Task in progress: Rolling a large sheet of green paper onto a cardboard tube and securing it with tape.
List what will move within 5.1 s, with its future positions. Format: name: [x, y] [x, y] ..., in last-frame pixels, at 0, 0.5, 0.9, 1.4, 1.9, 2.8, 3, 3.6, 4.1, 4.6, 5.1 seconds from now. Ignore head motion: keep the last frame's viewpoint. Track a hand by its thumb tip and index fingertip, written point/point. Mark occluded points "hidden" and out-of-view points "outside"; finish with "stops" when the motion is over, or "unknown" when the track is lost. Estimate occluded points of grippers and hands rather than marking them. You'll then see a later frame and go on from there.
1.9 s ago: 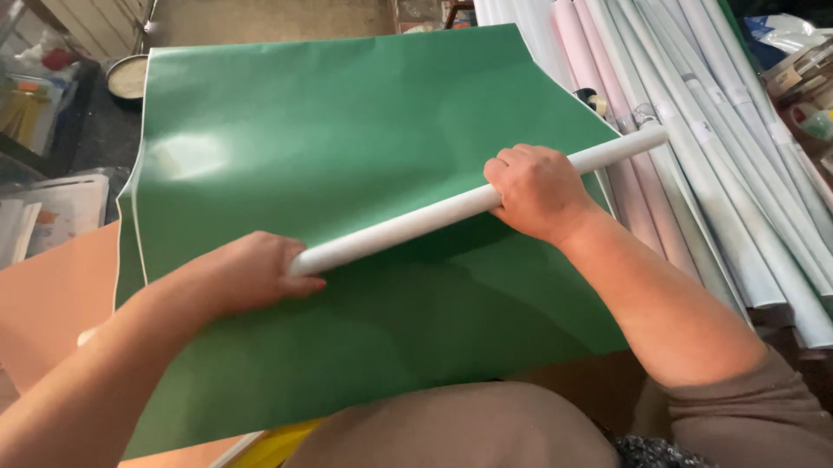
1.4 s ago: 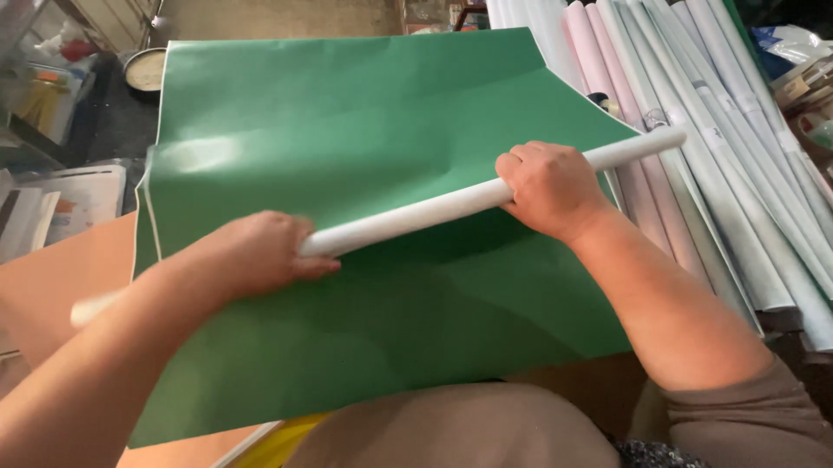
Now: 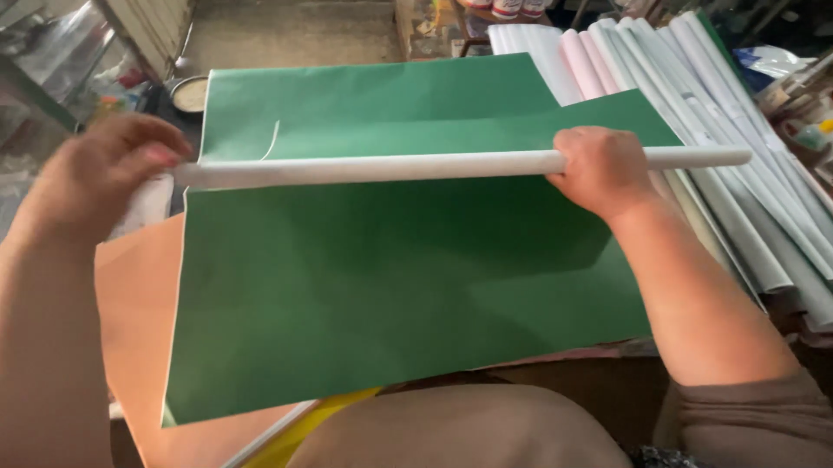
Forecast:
rolled paper tube, white outside: [456, 165] [454, 169] [449, 176] [427, 192] [426, 198] [412, 201] [400, 200] [400, 199] [389, 208] [404, 210] [393, 201]
left hand: [165, 154]/[177, 146] [139, 135]/[206, 139] [295, 226]/[249, 157] [295, 224]/[276, 198] [309, 242]/[290, 217] [326, 235]/[316, 212] [324, 229]/[318, 193] [342, 222]/[337, 199] [377, 220]/[373, 174] [370, 231]/[351, 210] [364, 205]/[344, 203]
right hand: [555, 161]/[569, 158] [520, 167]/[537, 160] [504, 183]/[530, 174] [491, 191]/[511, 182] [486, 195]/[506, 182] [483, 191]/[499, 186] [474, 201]/[497, 185] [467, 191]/[497, 183] [459, 191]/[468, 175] [481, 174]/[495, 188] [481, 188]/[496, 186]

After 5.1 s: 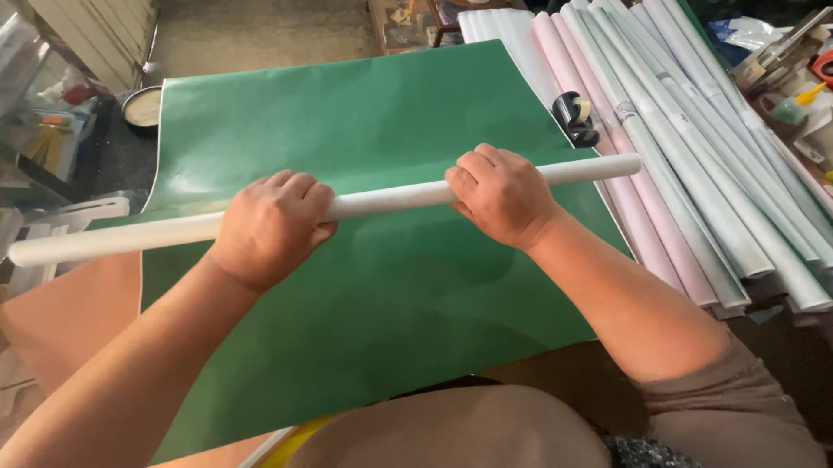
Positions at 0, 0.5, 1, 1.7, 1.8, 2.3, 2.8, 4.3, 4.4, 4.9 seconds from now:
rolled paper tube, white outside: [358, 204] [342, 201] [365, 221] [332, 245] [332, 246] [367, 187] [291, 47] [377, 155] [374, 157] [369, 171]
large green paper sheets: [362, 234] [362, 234] [362, 234] [362, 234] [362, 234] [362, 234] [362, 234] [301, 231] stops
left hand: [328, 210]/[307, 210] [319, 215]/[300, 196] [340, 238]/[307, 235] [300, 282]/[311, 285] [294, 287]/[305, 292] [303, 249]/[312, 244] [331, 87]/[341, 84] [379, 193]/[382, 183] [376, 198]/[376, 190] [365, 212]/[364, 208]
right hand: [447, 184]/[462, 180] [454, 183]/[457, 160] [467, 194]/[476, 189] [514, 165]/[522, 175] [543, 138]/[542, 156] [620, 113]/[614, 45] [558, 141]/[560, 106] [522, 217]/[527, 196] [524, 221]/[531, 196] [559, 221]/[547, 205]

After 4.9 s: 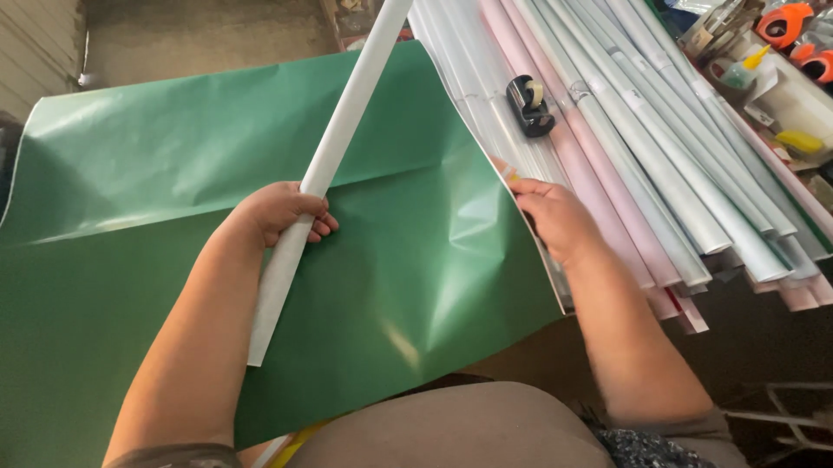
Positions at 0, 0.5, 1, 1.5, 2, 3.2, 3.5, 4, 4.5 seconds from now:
rolled paper tube, white outside: [321, 169] [309, 179] [370, 52] [311, 171] [313, 166] [312, 164] [315, 164] stops
large green paper sheets: [247, 247] [210, 241] [204, 222] [264, 235] stops
black tape dispenser: [530, 105] [530, 105] [530, 105] [530, 105] [530, 105] [495, 122] stops
right hand: [519, 200]/[507, 185] [473, 212]/[377, 195] [409, 215]/[423, 175] [484, 147]/[487, 145] [530, 158]/[541, 149] [485, 156]/[522, 131] [484, 152]/[522, 128] [483, 152]/[521, 130] [507, 131]/[531, 128]

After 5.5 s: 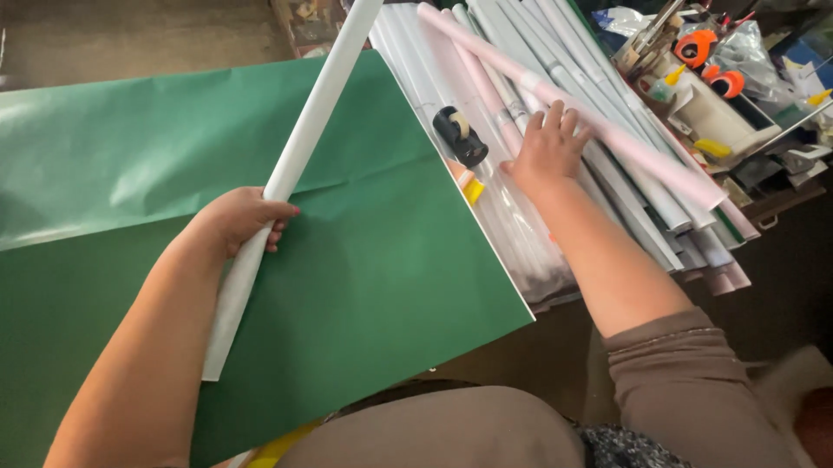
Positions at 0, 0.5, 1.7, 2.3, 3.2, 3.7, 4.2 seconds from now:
pink paper roll with red inside: [566, 108] [556, 103] [529, 135] [567, 103] [527, 153] [521, 157] [518, 159]
bunch of whitish paper rolls: [603, 124] [592, 116] [602, 116] [632, 111] [615, 118] stops
right hand: [507, 164]/[543, 116] [549, 113]/[567, 104] [541, 141]/[562, 98] [569, 140]/[614, 94] [516, 171]/[563, 142] [509, 165]/[549, 137] [509, 170]/[550, 131]

